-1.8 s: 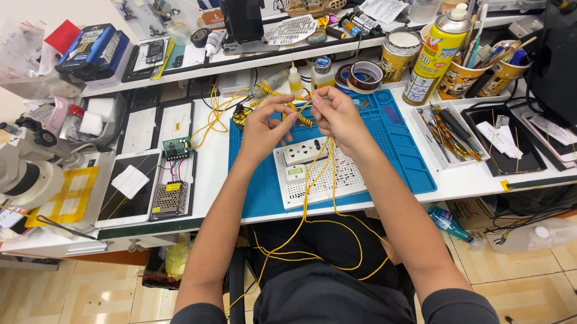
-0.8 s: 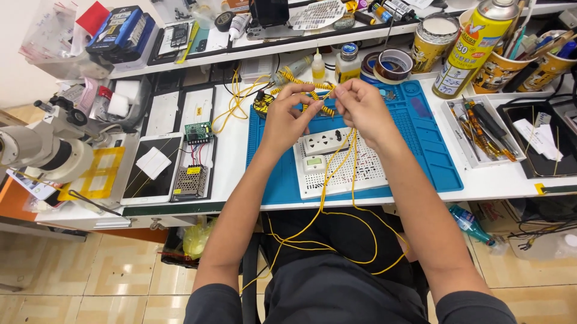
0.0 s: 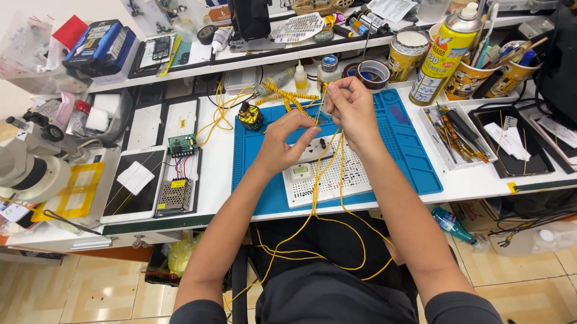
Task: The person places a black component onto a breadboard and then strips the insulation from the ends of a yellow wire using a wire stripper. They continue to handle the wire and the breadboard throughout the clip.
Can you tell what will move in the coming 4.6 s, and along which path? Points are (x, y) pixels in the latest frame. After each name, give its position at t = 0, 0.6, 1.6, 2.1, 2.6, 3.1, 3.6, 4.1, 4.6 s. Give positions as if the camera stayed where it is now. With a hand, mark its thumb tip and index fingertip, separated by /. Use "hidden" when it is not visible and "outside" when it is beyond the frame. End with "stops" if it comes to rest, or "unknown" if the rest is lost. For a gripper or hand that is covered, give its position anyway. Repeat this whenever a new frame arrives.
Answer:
left hand: (317, 130)/(318, 131) (298, 119)/(299, 117) (301, 119)/(302, 118) (295, 116)/(298, 115) (302, 116)/(304, 116) (297, 116)/(298, 117) (309, 122)/(307, 121) (308, 118)/(310, 119) (291, 116)/(294, 118)
right hand: (331, 83)/(329, 86) (303, 130)/(300, 133) (315, 103)/(309, 115) (302, 132)/(303, 139) (323, 91)/(317, 105) (309, 114)/(306, 123) (319, 94)/(313, 108) (323, 92)/(316, 106) (297, 129)/(297, 136)

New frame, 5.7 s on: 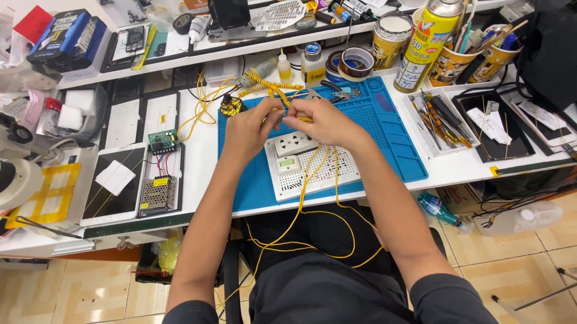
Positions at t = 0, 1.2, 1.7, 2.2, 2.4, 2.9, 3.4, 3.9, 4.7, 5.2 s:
right hand: (289, 120)/(288, 124) (296, 90)/(289, 100) (289, 99)/(289, 98) (295, 93)/(293, 94) (297, 89)/(293, 92) (285, 114)/(283, 115) (291, 113)/(290, 115) (295, 92)/(297, 93) (289, 102)/(289, 101) (290, 101)/(291, 98)

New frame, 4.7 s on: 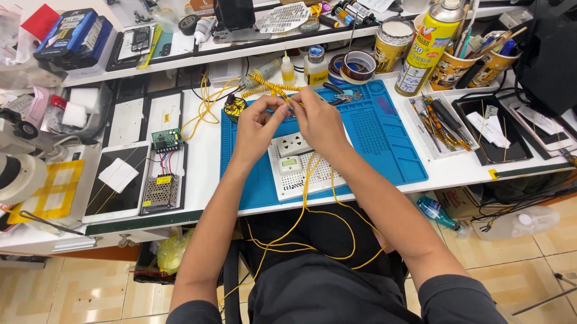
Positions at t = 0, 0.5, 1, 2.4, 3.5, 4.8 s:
left hand: (285, 105)/(289, 104) (289, 109)/(289, 109) (294, 111)/(295, 106) (284, 122)/(288, 131) (272, 98)/(273, 92) (276, 103)/(279, 101)
right hand: (293, 103)/(293, 103) (294, 102)/(295, 100) (300, 94)/(301, 93) (293, 129)/(291, 126) (289, 104)/(289, 102) (288, 106)/(284, 104)

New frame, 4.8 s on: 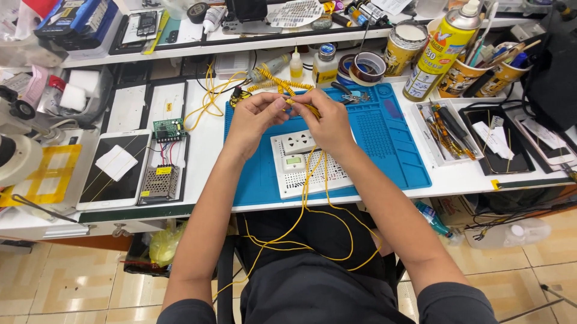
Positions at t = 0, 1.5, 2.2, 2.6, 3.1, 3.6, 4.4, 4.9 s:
long yellow wire: (304, 203) (286, 211) (287, 209) (285, 210) (282, 212) (283, 209) (280, 208) (288, 201)
left hand: (285, 99)/(287, 97) (293, 109)/(289, 103) (291, 107)/(287, 107) (285, 104)/(278, 103) (288, 106)/(279, 101) (288, 104)/(275, 101) (287, 107)/(287, 93) (143, 184)/(141, 173)
right hand: (296, 103)/(293, 101) (296, 108)/(295, 101) (299, 101)/(294, 98) (292, 115)/(285, 99) (294, 115)/(287, 101) (299, 106)/(302, 92) (297, 125)/(285, 83) (423, 211)/(403, 190)

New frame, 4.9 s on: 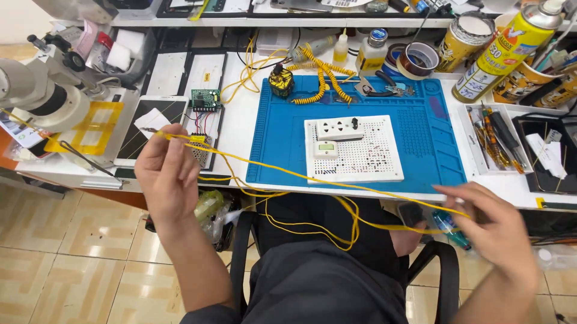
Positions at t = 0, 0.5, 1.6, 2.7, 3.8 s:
long yellow wire: (316, 182) (309, 209) (346, 215) (343, 180) (313, 191)
left hand: (179, 142)/(178, 132) (196, 142)/(198, 128) (262, 202)/(255, 199) (327, 184)/(312, 158) (196, 240)/(195, 260)
right hand: (454, 214)/(436, 189) (556, 308)/(574, 278) (379, 193)/(371, 195) (359, 112)/(354, 113) (481, 74)/(471, 84)

